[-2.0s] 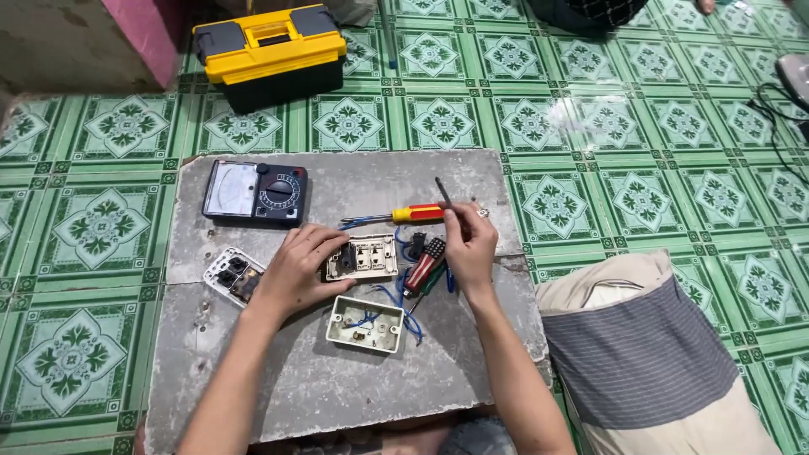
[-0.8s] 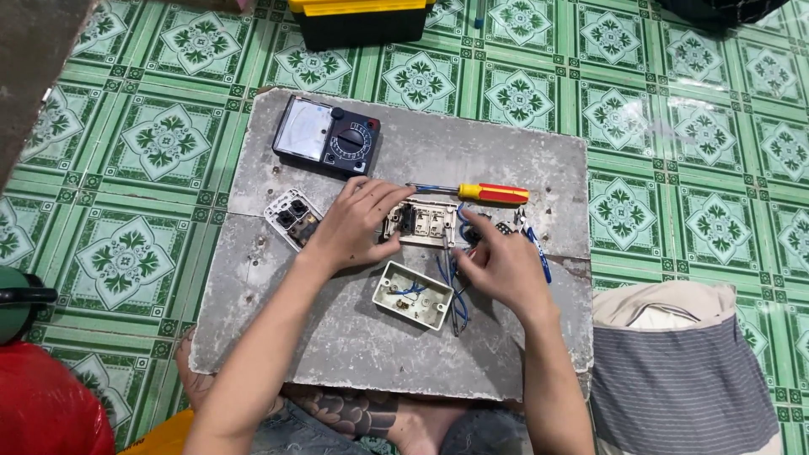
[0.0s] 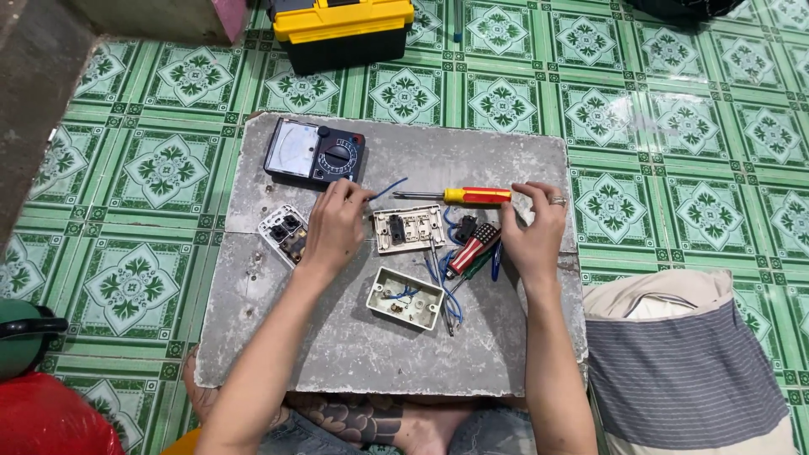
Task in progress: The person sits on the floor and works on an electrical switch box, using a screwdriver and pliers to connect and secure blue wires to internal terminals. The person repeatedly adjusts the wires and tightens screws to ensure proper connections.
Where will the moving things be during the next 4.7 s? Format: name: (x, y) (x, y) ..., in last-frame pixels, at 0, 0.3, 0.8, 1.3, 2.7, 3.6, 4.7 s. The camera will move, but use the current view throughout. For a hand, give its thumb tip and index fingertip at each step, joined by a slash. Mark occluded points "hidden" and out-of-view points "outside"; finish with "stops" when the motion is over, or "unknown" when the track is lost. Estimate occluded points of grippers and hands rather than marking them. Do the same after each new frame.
long blue wire: (383, 191) (345, 182) (348, 181) (366, 173) (383, 175) stops
short blue wire: (449, 224) (449, 224) (449, 224) (455, 219) (413, 207) (415, 208) (413, 214)
left hand: (360, 200)/(370, 195) (348, 181)/(352, 177) (353, 190)/(352, 166) (359, 197)/(370, 188) (390, 215)/(394, 214) (390, 218)/(394, 213) (403, 235)/(409, 233)
right hand: (506, 206)/(512, 189) (501, 201)/(505, 188) (460, 232)/(452, 213) (463, 217)/(460, 211) (477, 217)/(473, 202) (499, 203)/(495, 193) (489, 274)/(478, 268)

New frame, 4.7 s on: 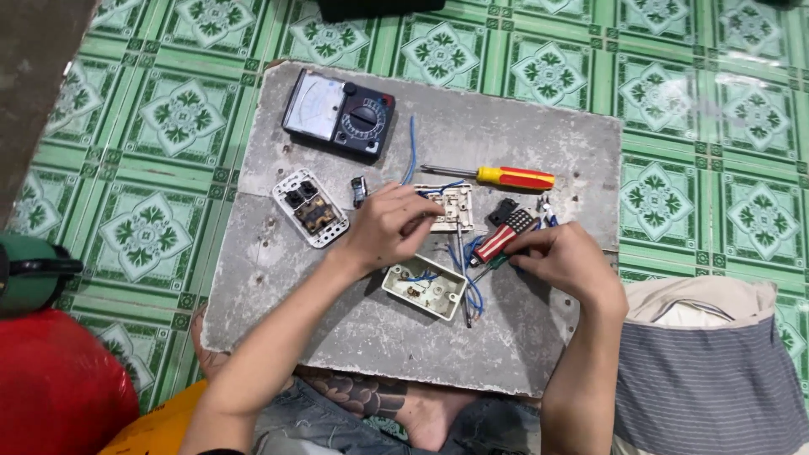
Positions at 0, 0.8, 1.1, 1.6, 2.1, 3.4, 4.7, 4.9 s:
cream switch plate with black module: (437, 209) (441, 210) (442, 211) (456, 200) (451, 226) (431, 182) (442, 171) (426, 180)
small green screwdriver: (496, 263) (526, 225) (569, 198) (553, 208) (567, 200) (544, 232) hidden hidden
short blue wire: (445, 188) (445, 188) (445, 188) (445, 176) (406, 225) (406, 179) (406, 182) (390, 185)
left hand: (434, 213)/(440, 211) (425, 215)/(430, 205) (426, 242)/(432, 182) (441, 230)/(435, 179) (434, 246)/(432, 191) (412, 214)/(411, 150) (403, 160)/(414, 149) (389, 171)/(397, 159)
right hand: (523, 264)/(511, 255) (526, 238)/(516, 229) (569, 194)/(557, 198) (549, 197)/(555, 197) (561, 203)/(571, 191) (534, 227)/(542, 228) (464, 332)/(458, 320) (442, 312)/(444, 314)

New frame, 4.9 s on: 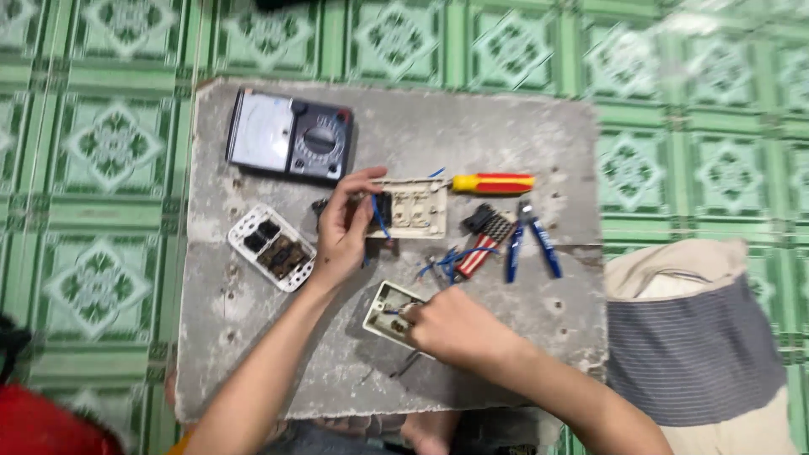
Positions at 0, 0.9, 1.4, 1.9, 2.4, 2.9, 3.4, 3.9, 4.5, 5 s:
cream switch plate with black module: (408, 209) (400, 230) (446, 234) (459, 236) (457, 235) (455, 238) (454, 239) (462, 239) (460, 236) (452, 234)
small green screwdriver: hidden (445, 300) (500, 259) (481, 261) (483, 259) (479, 264) (475, 266) (458, 278) (448, 283) (460, 287)
short blue wire: (378, 215) (388, 199) (439, 203) (449, 219) (462, 225) (465, 234) (463, 234) (450, 235) (442, 222) (432, 211)
left hand: (376, 202)/(383, 193) (381, 216)/(384, 215) (426, 216)/(429, 212) (437, 226)/(437, 227) (443, 234)/(444, 230) (448, 238)/(450, 236) (447, 239)/(449, 237) (440, 235)/(442, 226) (433, 230)/(433, 200) (428, 225)/(431, 201)
right hand: (429, 331)/(431, 333) (414, 309)/(411, 309) (464, 236)/(471, 235) (460, 233)/(458, 232) (466, 232)/(464, 234) (457, 238)/(469, 218) (458, 242)/(467, 214) (453, 247)/(451, 224) (452, 254)/(464, 207) (448, 251)/(455, 226)

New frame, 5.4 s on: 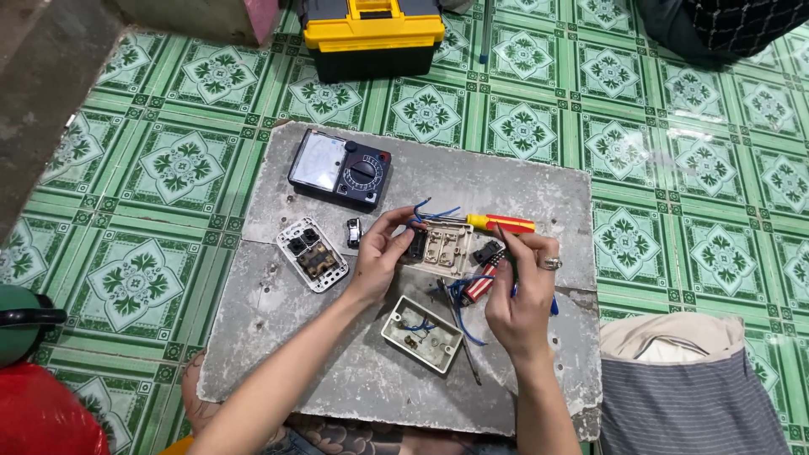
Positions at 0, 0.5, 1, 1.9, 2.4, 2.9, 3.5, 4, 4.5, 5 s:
cream switch plate with black module: (436, 248) (443, 252) (443, 240) (445, 240) (452, 245) (456, 247) (452, 249) (449, 249) (440, 248) (428, 253)
small green screwdriver: (509, 276) (468, 286) (473, 273) (472, 280) hidden hidden hidden hidden (467, 273) (472, 262)
short blue wire: (418, 212) (442, 240) (456, 265) (451, 268) (444, 266) (464, 273) (463, 284) (458, 278) (455, 267) (442, 266)
left hand: (413, 231)/(416, 208) (428, 241)/(432, 225) (430, 259)/(436, 256) (425, 259)/(424, 252) (433, 256)/(422, 235) (440, 265)/(434, 251) (442, 257)/(441, 248) (437, 252)/(436, 233) (430, 248)/(425, 215) (421, 239)/(420, 222)
right hand: (507, 259)/(494, 230) (454, 263)/(454, 252) (447, 265)/(440, 252) (442, 261)/(444, 254) (443, 254)/(440, 250) (446, 257)/(447, 254) (445, 260)/(441, 249) (443, 266)/(440, 244) (446, 259)/(447, 238) (471, 262)/(463, 249)

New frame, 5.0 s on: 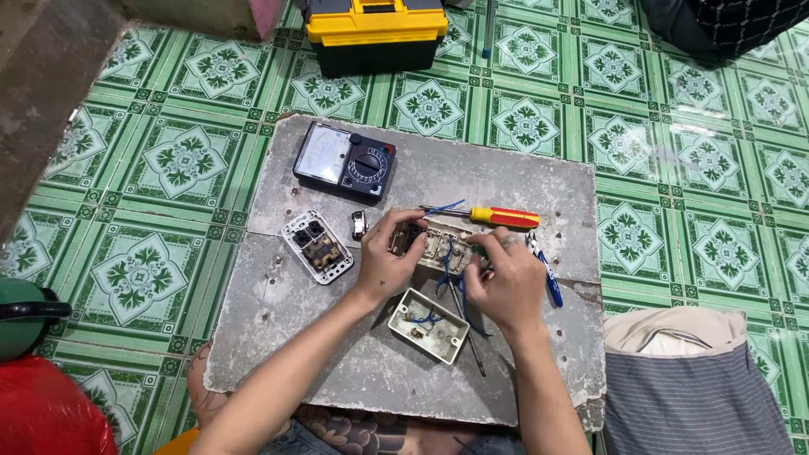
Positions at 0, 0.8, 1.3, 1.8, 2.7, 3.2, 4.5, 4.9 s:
small green screwdriver: (478, 257) (470, 249) (470, 248) (455, 241) stops
right hand: (477, 257)/(469, 243) (468, 248)/(461, 241) (463, 247)/(458, 238) (460, 244)/(458, 239) (460, 244)/(459, 240) (458, 247)/(458, 240) (455, 242)/(456, 238) (455, 236)/(458, 237)

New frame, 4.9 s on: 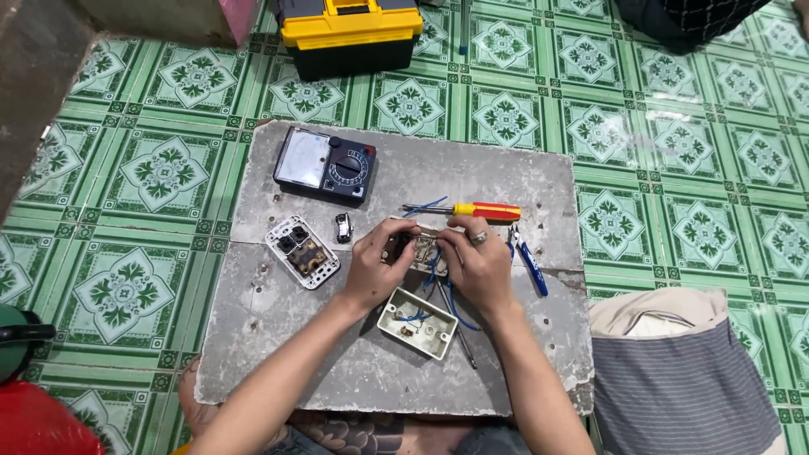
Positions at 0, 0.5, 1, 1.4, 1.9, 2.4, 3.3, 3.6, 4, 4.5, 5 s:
cream switch plate with black module: (420, 250) (421, 251) (416, 251) (417, 249) (417, 247) (404, 219) (400, 214) (401, 216) (387, 204) (368, 193) (372, 196)
small green screwdriver: (440, 236) (436, 236) (435, 237) (440, 235) (442, 234) (480, 257) (482, 257) (488, 254) (460, 275) (477, 275) (462, 276)
short blue wire: (432, 265) (429, 268) (432, 268) (434, 267) (435, 267) (424, 225) (420, 218) (421, 220) (408, 208) (390, 196) (394, 198)
curved blue wire: hidden hidden hidden hidden hidden (446, 277) (444, 242) (453, 233) (433, 257) (437, 258) (425, 253)
left hand: (416, 237)/(418, 224) (414, 239)/(415, 226) (415, 243)/(415, 227) (415, 241)/(416, 225) (416, 239)/(413, 219) (391, 225)/(377, 190) (397, 231)/(376, 189) (397, 233)/(376, 190) (387, 225)/(364, 189) (366, 212)/(334, 177) (369, 213)/(340, 177)
right hand: (438, 235)/(440, 235) (436, 241)/(436, 240) (435, 238)/(438, 238) (437, 238)/(440, 237) (441, 239)/(444, 236) (463, 240)/(470, 249) (469, 250)/(467, 248) (469, 243)/(469, 238) (453, 283)/(460, 277) (468, 244)/(462, 240) (449, 263)/(446, 255)

